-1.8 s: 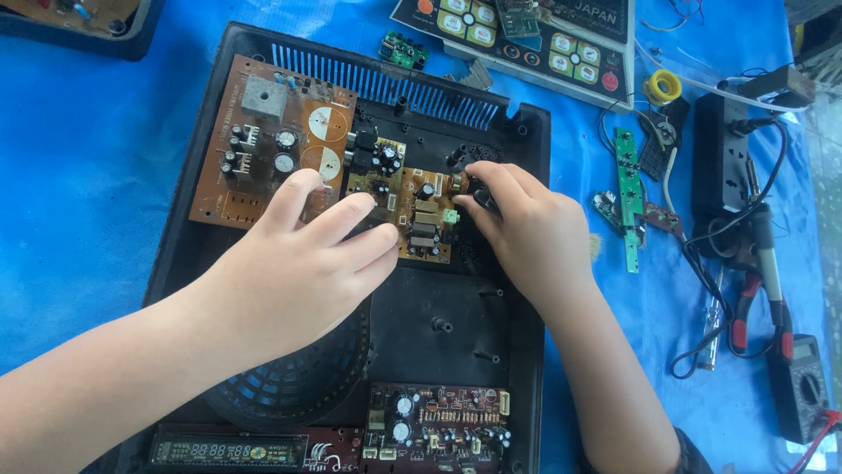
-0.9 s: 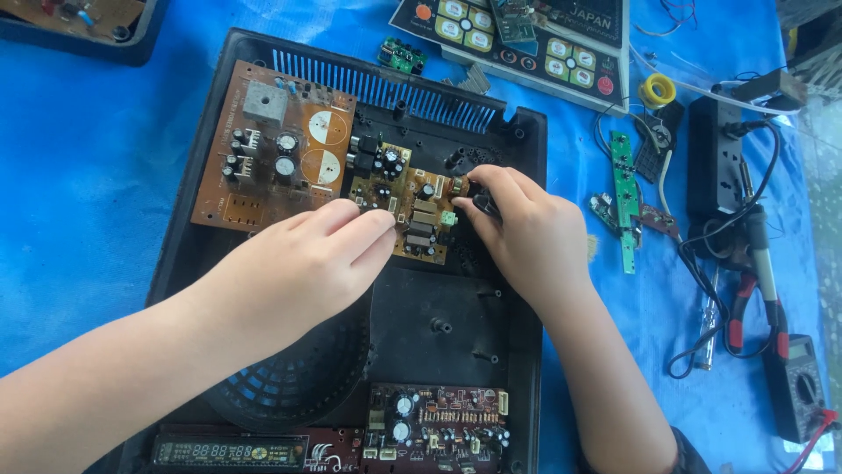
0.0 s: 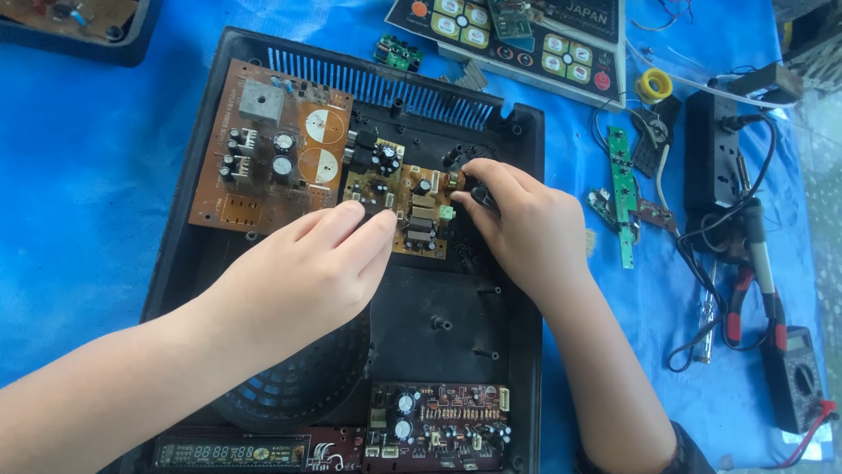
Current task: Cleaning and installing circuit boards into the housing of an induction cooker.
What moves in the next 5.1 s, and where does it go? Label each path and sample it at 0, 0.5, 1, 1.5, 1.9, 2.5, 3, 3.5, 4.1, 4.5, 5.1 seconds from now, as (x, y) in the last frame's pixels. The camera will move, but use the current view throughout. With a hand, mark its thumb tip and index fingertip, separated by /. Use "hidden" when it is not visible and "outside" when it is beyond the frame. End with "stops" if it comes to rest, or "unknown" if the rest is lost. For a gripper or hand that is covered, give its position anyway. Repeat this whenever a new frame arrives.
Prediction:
long green circuit board: (621, 192) (621, 192) (621, 192) (621, 192) (630, 188) (644, 175) (643, 159) (460, 230) (420, 215) (388, 191) (372, 163)
black-handled brush: (482, 196) (477, 201) (475, 202) (704, 186) (701, 187) (698, 188) (729, 206) (589, 264) (690, 315) (512, 346) (435, 369)
olive-yellow circuit board with black jacks: (372, 186) (368, 185) (372, 183) (382, 175) (389, 177) (377, 162) (377, 162) (377, 162) (377, 162) hidden hidden
left hand: (346, 260)/(387, 238) (345, 258)/(389, 237) (354, 254)/(393, 236) (366, 258)/(381, 245) (386, 246)/(378, 242) (372, 219)/(374, 221) (357, 214)/(360, 209) (481, 275)/(552, 213) (374, 64)/(546, 159) (337, 41)/(486, 89) (309, 45)/(413, 57)
right hand: (456, 194)/(468, 175) (453, 194)/(465, 173) (452, 195)/(466, 169) (684, 153)/(688, 137) (625, 191)/(634, 187) (647, 184)/(645, 181) (670, 179)/(672, 160) (498, 256)/(510, 245) unknown

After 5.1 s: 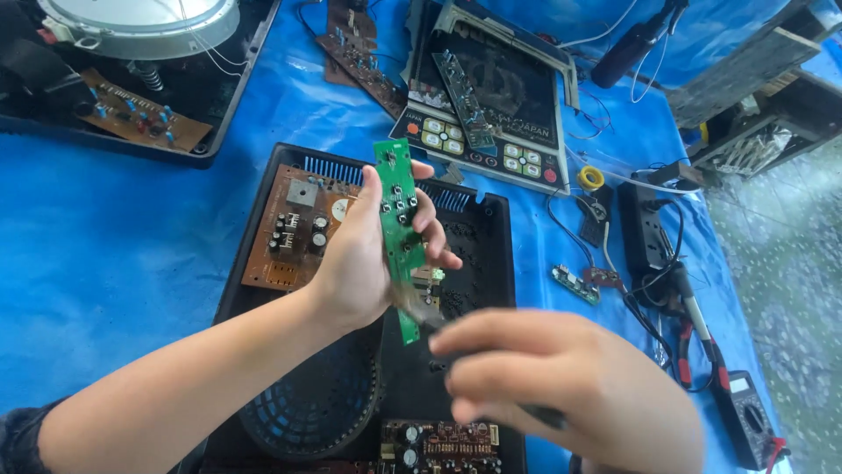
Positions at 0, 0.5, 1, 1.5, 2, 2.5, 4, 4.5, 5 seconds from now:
long green circuit board: (401, 237) (387, 221) (413, 249) (424, 270) (404, 248) (400, 254) (401, 277) (399, 274) (397, 280)
black-handled brush: (460, 349) (469, 338) (505, 328) (551, 280) (530, 316) (501, 302) (498, 289) (497, 301) (474, 294)
left hand: (372, 170)/(431, 175) (348, 160)/(410, 163) (389, 209)/(443, 209) (424, 210)/(463, 266) (388, 185)/(442, 200) (371, 187)/(436, 196) (394, 202)/(445, 224) (393, 199)/(442, 223) (387, 191)/(440, 239)
right hand: (459, 410)/(453, 396) (465, 393)/(456, 383) (518, 386)/(486, 378) (560, 361)/(519, 334) (522, 402)/(492, 374) (486, 361)/(490, 352) (562, 348)/(513, 350) (600, 322)/(522, 349) (531, 357)/(492, 350)

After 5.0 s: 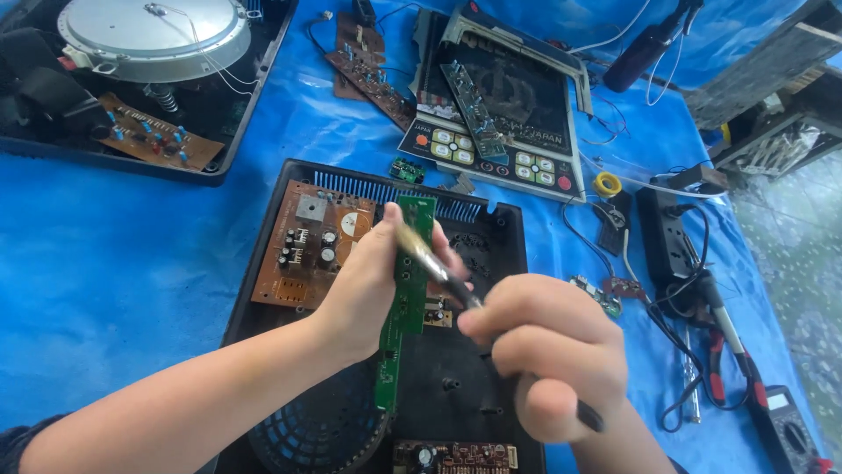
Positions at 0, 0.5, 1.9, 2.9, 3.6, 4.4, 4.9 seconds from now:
long green circuit board: (407, 298) (411, 306) (421, 285) (424, 280) (413, 270) (406, 272) (394, 261)
black-handled brush: (487, 316) (524, 297) (506, 319) (510, 294) (522, 327) (491, 356) (470, 378)
left hand: (394, 205)/(451, 254) (413, 212)/(445, 273) (396, 206)/(443, 221) (404, 205)/(459, 212) (378, 186)/(449, 185) (366, 182)/(445, 194) (356, 178)/(417, 178)
right hand: (551, 392)/(508, 375) (625, 329)/(543, 350) (554, 373)/(518, 365) (573, 335)/(518, 340) (556, 405)/(520, 357) (504, 402)/(480, 389) (465, 418)/(446, 413)

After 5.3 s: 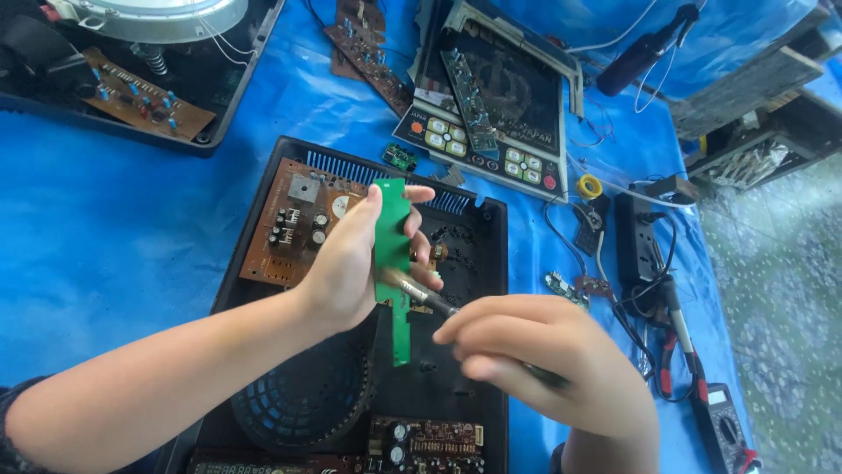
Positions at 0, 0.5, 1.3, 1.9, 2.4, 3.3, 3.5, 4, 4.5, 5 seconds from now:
long green circuit board: (392, 267) (392, 274) (409, 297) (412, 314) (408, 301) (397, 279) (404, 277) (415, 292) (413, 284) (408, 271)
black-handled brush: (467, 323) (467, 372) (494, 333) (529, 298) (488, 346) (471, 414) (482, 414) (502, 310) (499, 332) (505, 334)
left hand: (377, 185)/(431, 193) (374, 193)/(427, 196) (406, 214)/(462, 224) (419, 225)/(481, 242) (406, 210)/(465, 233) (364, 185)/(413, 207) (382, 196)/(409, 204) (414, 218)/(441, 217) (368, 194)/(420, 229) (349, 186)/(402, 216)
right hand: (471, 364)/(464, 363) (468, 416)/(456, 409) (501, 371)/(488, 371) (566, 342)/(521, 334) (507, 392)/(473, 376) (476, 454)/(465, 468) outside/(479, 473) (543, 356)/(494, 356) (523, 407)/(481, 388) (542, 417)/(501, 402)

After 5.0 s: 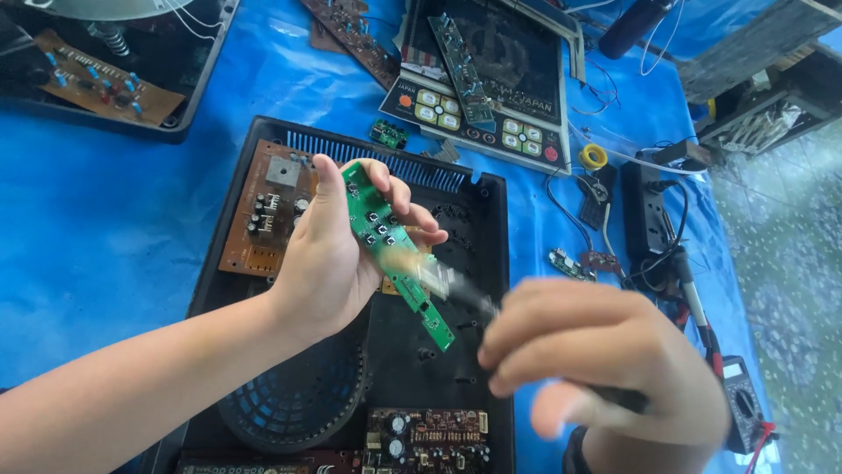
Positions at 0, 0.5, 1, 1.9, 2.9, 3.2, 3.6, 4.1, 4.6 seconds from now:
long green circuit board: (392, 253) (391, 250) (392, 282) (378, 254) (496, 282) (481, 283) (465, 286) (454, 290) (453, 290)
black-handled brush: (500, 320) (531, 358) (446, 290) (519, 345) (569, 266) (529, 269) (500, 266) (493, 272) (491, 275)
left hand: (319, 159)/(383, 191) (325, 158)/(392, 188) (334, 172)/(403, 212) (290, 147)/(359, 180) (385, 199)/(431, 179) (446, 262)/(452, 251) (426, 283)/(426, 262) (426, 290)/(426, 260) (426, 290)/(425, 258)
right hand: (544, 419)/(498, 396) (545, 426)/(558, 437) (447, 366)/(442, 365) (460, 311)/(510, 337) (502, 271)/(511, 251) (490, 264)/(487, 264) (471, 265)/(476, 256) (469, 272)/(473, 261) (468, 273)/(467, 268)

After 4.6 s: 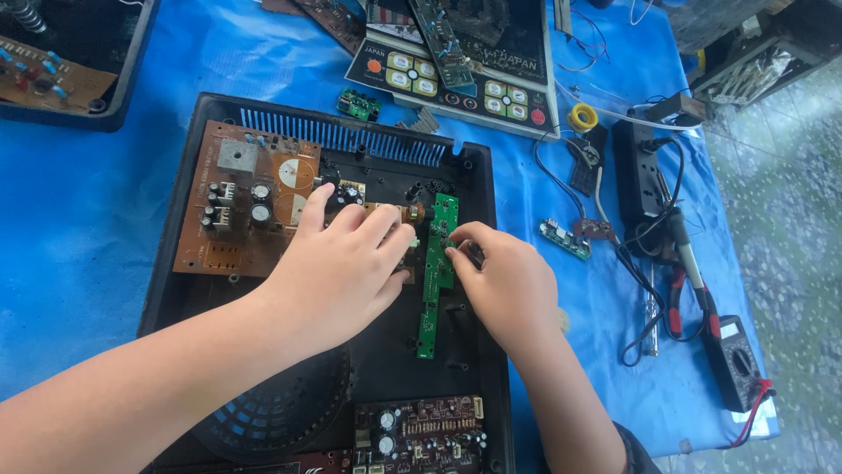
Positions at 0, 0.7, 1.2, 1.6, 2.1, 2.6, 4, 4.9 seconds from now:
black-handled brush: (475, 253) (468, 263) (464, 266) (461, 264) (461, 263) (459, 263) (589, 215) (615, 273)
small green circuit board with connectors: (564, 240) (564, 240) (564, 240) (564, 240) (564, 240) (564, 240) (564, 240) (536, 273)
tan circuit board with green jack: (403, 220) (403, 220) (403, 220) (403, 220) (402, 239) (402, 240) (412, 223) (412, 223)
left hand: (404, 275)/(401, 239) (406, 275)/(403, 238) (405, 274)/(404, 239) (402, 272)/(403, 241) (384, 262)/(394, 253) (382, 268)/(402, 250) (407, 264)/(410, 245) (452, 316)/(472, 265)
right hand: (450, 252)/(450, 246) (438, 261)/(438, 254) (440, 263)/(440, 254) (440, 261)/(436, 247) (439, 260)/(436, 247) (437, 262)/(433, 247) (563, 205)/(571, 190) (540, 275)/(543, 264)

